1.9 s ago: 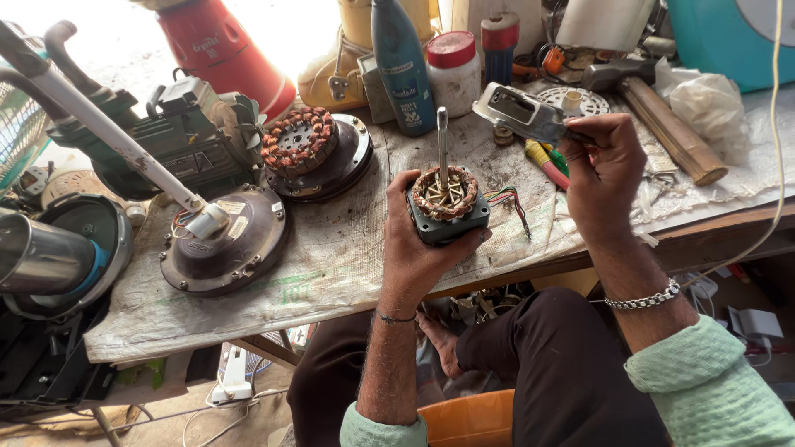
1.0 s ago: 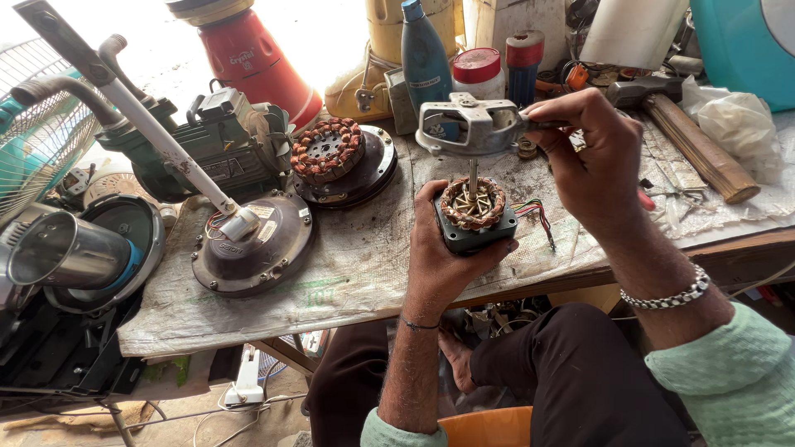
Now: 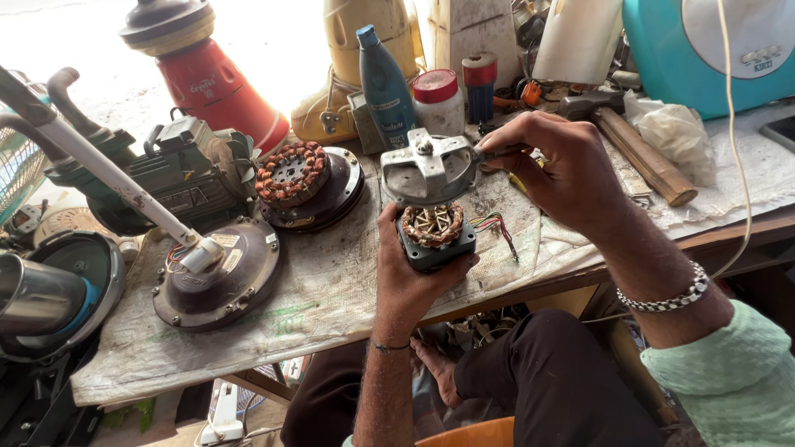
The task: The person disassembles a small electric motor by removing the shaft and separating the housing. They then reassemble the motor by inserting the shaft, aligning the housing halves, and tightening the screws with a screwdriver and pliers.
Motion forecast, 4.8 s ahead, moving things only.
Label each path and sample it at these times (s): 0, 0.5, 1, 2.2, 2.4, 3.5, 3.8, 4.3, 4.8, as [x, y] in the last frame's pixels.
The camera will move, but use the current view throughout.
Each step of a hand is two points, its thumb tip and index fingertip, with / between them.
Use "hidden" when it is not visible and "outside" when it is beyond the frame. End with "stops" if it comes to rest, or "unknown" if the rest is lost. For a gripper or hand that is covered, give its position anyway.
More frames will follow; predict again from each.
motor body with copper windings and shaft: [435, 236] [437, 235] [436, 234] [421, 248] [422, 248] [429, 232] [427, 231] [428, 232] [427, 244]
silver motor end cover: [429, 168] [430, 170] [426, 168] [423, 217] [424, 218] [424, 204] [422, 203] [422, 203] [420, 212]
left hand: [476, 260]/[409, 199] [478, 259]/[415, 202] [477, 259]/[409, 196] [464, 263]/[404, 206] [464, 263]/[407, 206] [459, 243]/[411, 198] [455, 242]/[408, 200] [454, 241]/[404, 197] [456, 251]/[399, 201]
right hand: [493, 157]/[491, 147] [459, 216]/[423, 98] [432, 212]/[389, 138] [432, 264]/[399, 183] [433, 270]/[397, 187] [422, 155]/[400, 159] [425, 137]/[421, 118] [406, 217]/[402, 189] [411, 232]/[402, 194]

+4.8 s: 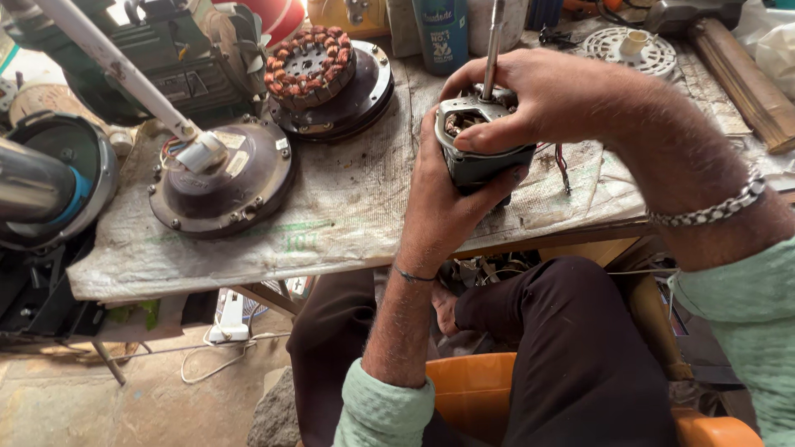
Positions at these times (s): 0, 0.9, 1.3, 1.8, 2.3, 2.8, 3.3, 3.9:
pliers with red and yellow handles: [658, 124] [658, 124] [658, 124] [658, 124] [658, 124] [658, 124] [658, 124] outside
right hand: [466, 144]/[454, 96] [467, 174]/[456, 93] [474, 181]/[459, 96] [487, 141]/[462, 66] [595, 122]/[626, 90] [614, 111]/[645, 69] [594, 146]/[630, 125] [726, 15]/outside

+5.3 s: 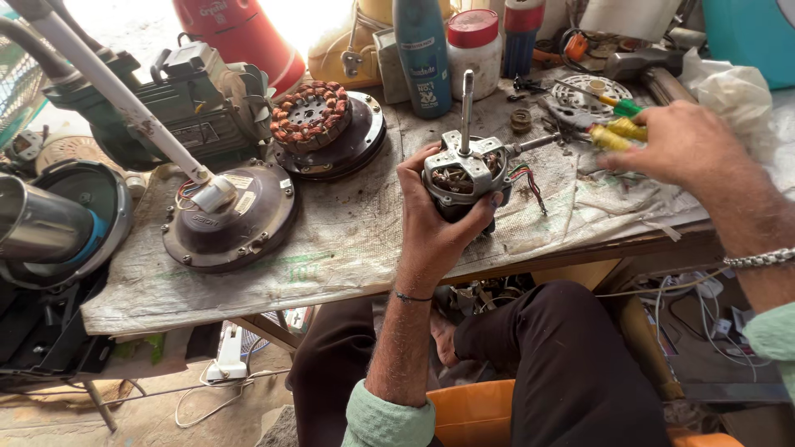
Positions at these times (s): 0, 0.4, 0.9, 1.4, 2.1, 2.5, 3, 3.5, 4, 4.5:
motor body with copper windings and shaft: [466, 196] [468, 199] [465, 195] [461, 193] [498, 220] [480, 211] [485, 193] [484, 188] [481, 187] [481, 194]
silver motor end cover: [466, 165] [466, 170] [466, 166] [460, 165] [500, 177] [474, 174] [478, 159] [483, 155] [480, 156] [477, 163]
pliers with red and yellow handles: [609, 134] [617, 147] [617, 147] [617, 147] [617, 147] [617, 147] [598, 142] [607, 90] [537, 142] [600, 106]
left hand: [490, 199]/[438, 148] [496, 199]/[441, 150] [496, 198]/[440, 150] [478, 221]/[420, 136] [471, 299]/[437, 129] [518, 240]/[448, 149] [523, 213]/[462, 144] [522, 197]/[427, 136] [518, 197]/[416, 134] [515, 203]/[422, 143]
right hand: [602, 167]/[643, 134] [485, 163]/[486, 140] [548, 82]/[542, 77] [482, 229]/[470, 145] [541, 281]/[523, 154] [508, 203]/[489, 134] [604, 168]/[637, 126] [617, 99]/[620, 83] [567, 149]/[547, 126] [615, 136]/[625, 118]

